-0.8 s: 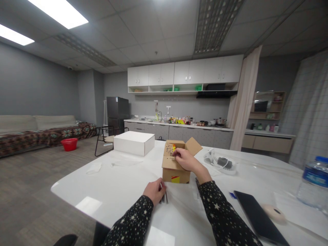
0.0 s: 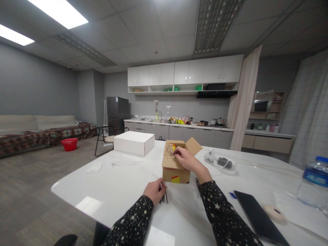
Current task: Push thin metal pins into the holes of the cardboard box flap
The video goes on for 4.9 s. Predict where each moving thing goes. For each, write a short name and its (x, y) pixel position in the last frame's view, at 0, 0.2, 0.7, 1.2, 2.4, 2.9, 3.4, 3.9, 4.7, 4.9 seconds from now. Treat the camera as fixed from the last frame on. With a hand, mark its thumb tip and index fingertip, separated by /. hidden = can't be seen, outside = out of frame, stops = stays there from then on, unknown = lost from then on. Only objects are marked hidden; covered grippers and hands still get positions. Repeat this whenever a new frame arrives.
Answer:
thin metal pin: (174, 155) (174, 154) (174, 153) (174, 152) (176, 167) (171, 178) hidden hidden hidden hidden
right hand: (177, 155)/(174, 155) (176, 154)/(174, 155) (176, 152)/(173, 152) (176, 150)/(173, 149) (181, 172)/(178, 173) (179, 185)/(176, 185) (176, 197)/(173, 197) (174, 198)/(171, 198) (173, 203)/(172, 202) (173, 202)/(172, 201)

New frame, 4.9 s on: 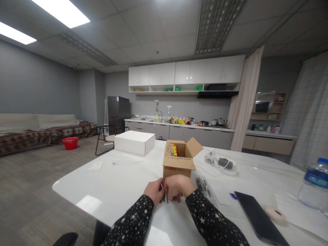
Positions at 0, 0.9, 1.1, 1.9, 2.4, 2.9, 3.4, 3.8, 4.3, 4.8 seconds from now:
thin metal pin: hidden hidden hidden hidden hidden hidden (164, 166) (172, 156) stops
left hand: (164, 188)/(164, 189) (164, 188)/(164, 188) (164, 188)/(164, 189) (164, 188)/(164, 189) (166, 188)/(164, 189) (165, 188)/(164, 187) (167, 189)/(165, 187) (180, 207)/(185, 197) (177, 203)/(182, 199) (174, 199)/(178, 193)
right hand: (173, 202)/(172, 201) (170, 193)/(170, 195) (172, 192)/(171, 191) (171, 191)/(170, 187) (170, 193)/(171, 194) (169, 187)/(169, 190) (169, 167)/(167, 169) (174, 155)/(175, 159) (176, 157)/(174, 158) (174, 161)/(172, 157)

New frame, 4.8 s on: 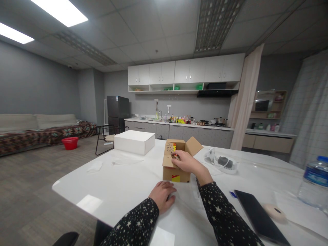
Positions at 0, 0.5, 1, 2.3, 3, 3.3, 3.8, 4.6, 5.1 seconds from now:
left hand: (174, 198)/(177, 192) (174, 196)/(176, 189) (174, 196)/(176, 189) (173, 196)/(175, 189) (169, 186)/(171, 184) (166, 182)/(167, 182) (162, 182)/(163, 181) stops
right hand: (174, 160)/(172, 156) (171, 160)/(167, 158) (171, 161)/(168, 163) (175, 160)/(174, 164) (179, 157)/(175, 158) stops

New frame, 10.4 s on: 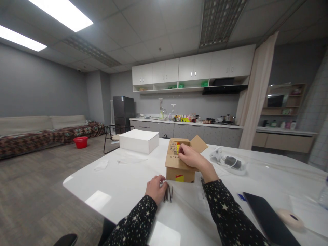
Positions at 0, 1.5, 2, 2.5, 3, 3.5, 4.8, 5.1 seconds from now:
thin metal pin: (179, 154) (179, 153) (179, 151) (177, 151) (174, 155) (170, 171) hidden hidden
left hand: (164, 183)/(165, 182) (164, 183)/(165, 182) (164, 183)/(165, 182) (164, 183)/(165, 182) (164, 182)/(165, 182) (163, 183)/(164, 182) (167, 187)/(168, 183) (168, 188)/(168, 185)
right hand: (180, 154)/(180, 154) (181, 151)/(178, 151) (180, 148)/(179, 149) (177, 147)/(178, 148) (173, 151)/(173, 152) (171, 168)/(170, 168) (181, 198)/(176, 201) (180, 199)/(176, 201)

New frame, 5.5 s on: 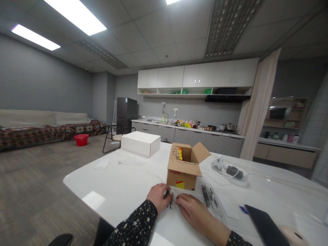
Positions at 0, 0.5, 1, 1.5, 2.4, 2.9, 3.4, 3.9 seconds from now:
right hand: (183, 206)/(177, 209) (183, 209)/(175, 208) (181, 206)/(176, 207) (181, 205)/(175, 206) (181, 208)/(171, 204) (181, 208)/(171, 204) (182, 209)/(170, 205) (182, 209)/(171, 207)

